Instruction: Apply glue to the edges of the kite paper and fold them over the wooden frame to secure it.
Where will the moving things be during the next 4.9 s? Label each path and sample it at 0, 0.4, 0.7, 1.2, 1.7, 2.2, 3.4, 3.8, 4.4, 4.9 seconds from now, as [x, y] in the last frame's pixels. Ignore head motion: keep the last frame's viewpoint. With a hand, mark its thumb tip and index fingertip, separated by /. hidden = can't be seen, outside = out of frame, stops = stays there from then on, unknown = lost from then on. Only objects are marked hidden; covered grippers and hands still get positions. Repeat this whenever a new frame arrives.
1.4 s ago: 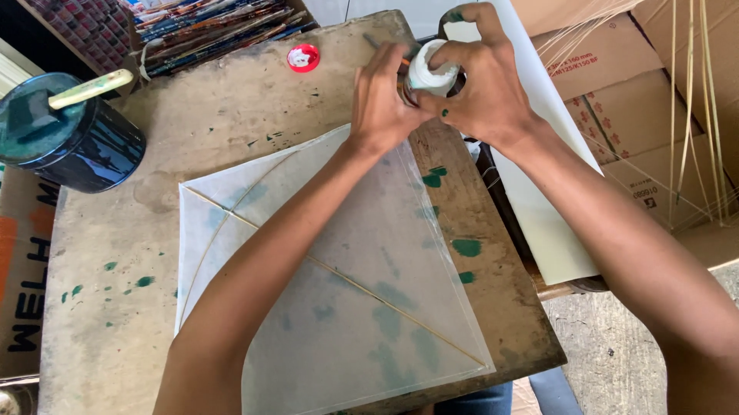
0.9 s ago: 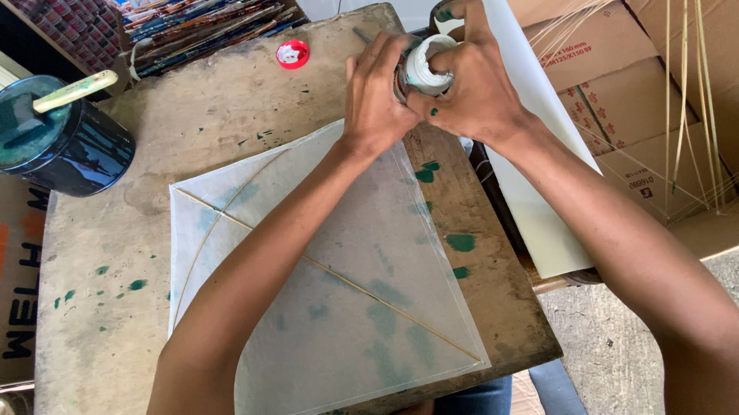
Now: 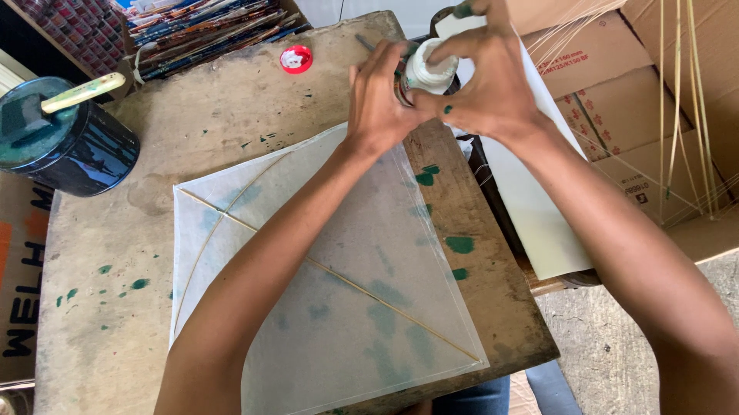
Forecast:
white glue jar with red label: [430, 68] [428, 76] [413, 84] stops
left hand: [429, 96]/[417, 51] [438, 100]/[417, 67] [421, 111]/[385, 47] [396, 224]/[411, 206] [394, 226]/[409, 210] [398, 227]/[412, 210] [401, 227]/[414, 210] [399, 232]/[412, 202] [406, 231]/[416, 200] [412, 232]/[420, 199]
right hand: [423, 99]/[432, 72] [471, 135]/[474, 95] [448, 193]/[437, 164] [449, 213]/[424, 203] [450, 214]/[427, 215] [452, 213]/[429, 213] [465, 227]/[430, 216] [454, 235]/[433, 223] [483, 227]/[442, 211] [466, 228]/[435, 210]

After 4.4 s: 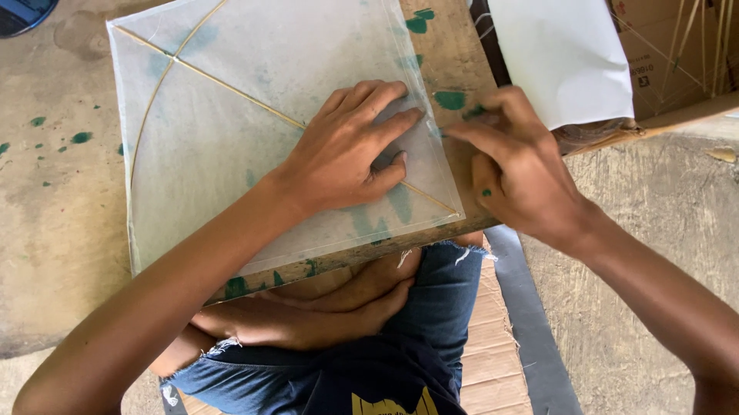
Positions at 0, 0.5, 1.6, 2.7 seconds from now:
left hand: [399, 154]/[414, 116] [407, 155]/[419, 114] [413, 42]/outside outside
right hand: [491, 152]/[445, 129] [470, 153]/[436, 129] outside outside

